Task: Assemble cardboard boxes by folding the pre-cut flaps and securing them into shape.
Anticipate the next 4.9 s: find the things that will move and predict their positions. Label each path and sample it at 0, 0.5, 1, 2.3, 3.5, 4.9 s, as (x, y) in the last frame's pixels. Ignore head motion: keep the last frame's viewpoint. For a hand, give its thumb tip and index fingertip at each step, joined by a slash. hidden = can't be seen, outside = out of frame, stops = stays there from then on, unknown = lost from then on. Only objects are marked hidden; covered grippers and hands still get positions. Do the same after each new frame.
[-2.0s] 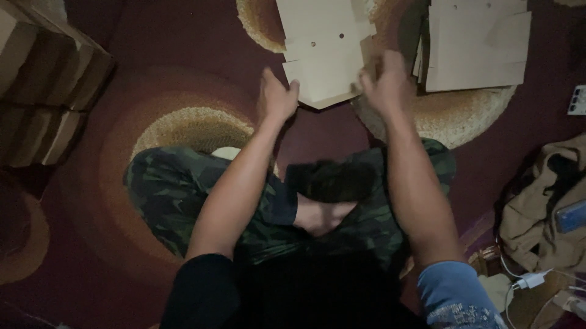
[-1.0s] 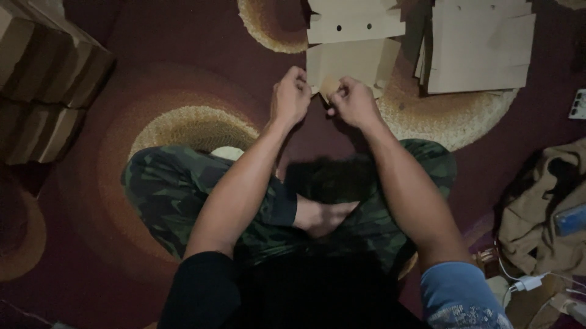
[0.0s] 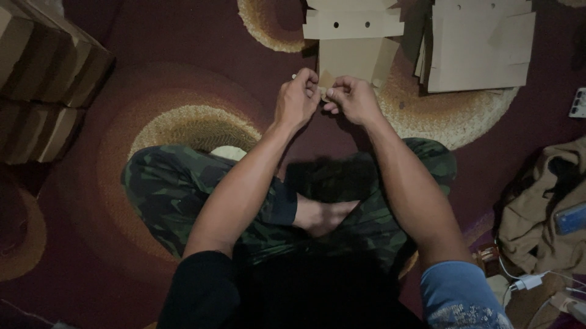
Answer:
brown cardboard box (folded from a pre-cut blank): (353, 38) (350, 40) (336, 42) (276, 81) (288, 77) (295, 78)
left hand: (316, 93)/(315, 83) (319, 95)/(323, 87) (305, 96)/(303, 93) (304, 69)/(299, 62) (323, 92)/(321, 89) (332, 92)/(329, 94)
right hand: (328, 91)/(330, 89) (326, 92)/(327, 88) (319, 106)/(314, 80) (328, 108)/(312, 82) (332, 88)/(333, 87) (327, 84)/(325, 80)

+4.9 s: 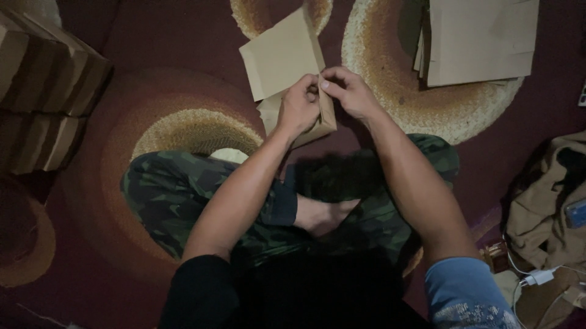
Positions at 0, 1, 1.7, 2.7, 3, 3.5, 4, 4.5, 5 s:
brown cardboard box (folded from a pre-cut blank): (288, 78) (340, 43) (344, 62) (343, 67) (347, 71) (348, 72) (345, 70) (315, 57) (324, 57)
left hand: (326, 90)/(323, 93) (297, 58)/(286, 44) (318, 85)/(329, 81) (317, 76)/(321, 72) (321, 79)/(325, 72) (331, 82)/(329, 76) (331, 80)/(330, 62) (266, 55)/(267, 37) (268, 50)/(278, 45)
right hand: (321, 82)/(319, 78) (373, 54)/(377, 52) (356, 60)/(352, 63) (340, 76)/(331, 65) (337, 76)/(330, 64) (337, 77)/(331, 68) (336, 79)/(332, 65) (360, 74)/(363, 52) (381, 46)/(361, 40)

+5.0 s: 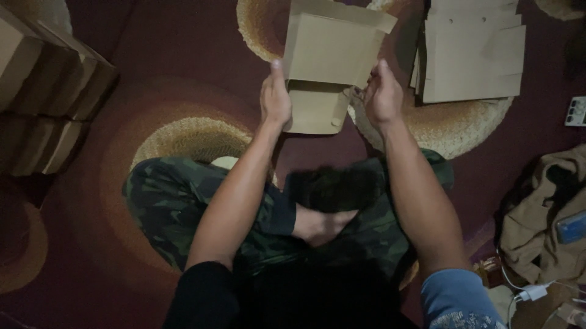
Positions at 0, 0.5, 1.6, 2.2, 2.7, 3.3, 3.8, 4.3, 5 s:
brown cardboard box (folded from a pre-cut blank): (328, 71) (330, 78) (305, 77) (301, 75) (301, 76) (300, 77) (300, 74) (297, 78) (297, 80)
left hand: (276, 63)/(284, 59) (296, 66)/(291, 76) (324, 86)/(323, 86) (324, 89)/(324, 92) (328, 92)/(326, 90) (331, 95)/(329, 95) (332, 96)/(331, 94) (320, 89)/(320, 88) (324, 95)/(325, 97)
right hand: (382, 63)/(363, 57) (356, 73)/(363, 71) (342, 86)/(343, 80) (333, 95)/(338, 89) (332, 95)/(335, 90) (335, 95)/(337, 92) (335, 91)/(337, 87) (329, 100)/(336, 81) (325, 102)/(331, 84)

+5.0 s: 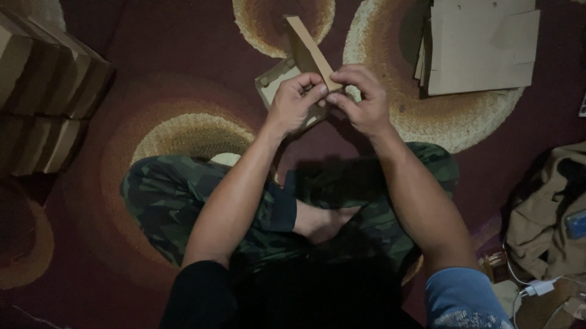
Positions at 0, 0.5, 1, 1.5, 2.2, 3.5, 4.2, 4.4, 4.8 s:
brown cardboard box (folded from a pre-cut blank): (298, 71) (295, 73) (317, 80) (326, 79) (335, 65) stops
left hand: (326, 86)/(327, 89) (331, 87)/(329, 87) (279, 59)/(251, 30) (309, 74)/(300, 57) (324, 84)/(326, 83) (327, 83)/(326, 81) (329, 86)/(326, 85) (326, 84)/(325, 83) (331, 88)/(330, 79)
right hand: (327, 94)/(333, 75) (321, 101)/(326, 83) (370, 70)/(369, 63) (363, 72)/(371, 63) (339, 83)/(357, 80) (335, 87)/(349, 79) (333, 89)/(349, 84) (333, 88)/(346, 84) (336, 88)/(347, 77)

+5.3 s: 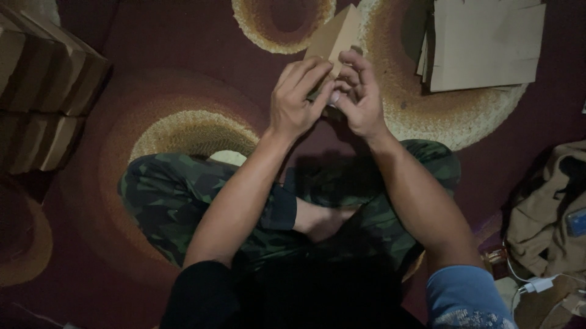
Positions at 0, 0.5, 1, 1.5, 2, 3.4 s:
brown cardboard box (folded from a pre-cut blank): (333, 53) (312, 57) (310, 47) (327, 42) (325, 43) (405, 7)
left hand: (332, 80)/(331, 66) (275, 50)/(260, 35) (284, 60)/(270, 28) (315, 76)/(308, 41) (323, 88)/(318, 55) (364, 40)/(390, 12)
right hand: (333, 92)/(345, 56) (364, 64)/(382, 36) (329, 84)/(342, 64) (327, 80)/(332, 54) (330, 80)/(326, 61) (424, 248)/(425, 242)

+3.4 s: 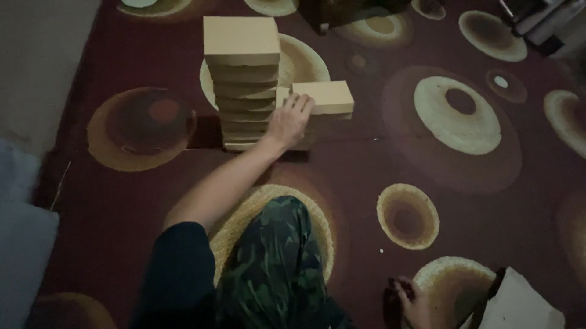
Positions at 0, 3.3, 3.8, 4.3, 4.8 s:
flat pre-cut cardboard box blank: (522, 306) (442, 83) (436, 72) (419, 72) (277, 147)
left hand: (298, 121)/(311, 102) (245, 259)/(236, 260) (314, 219)/(307, 203) (305, 228)/(301, 212) (298, 228)/(289, 221)
right hand: (398, 285)/(398, 279) (401, 111)/(409, 108) (395, 116)/(402, 112) (394, 110)/(392, 111) (298, 152)/(293, 141)

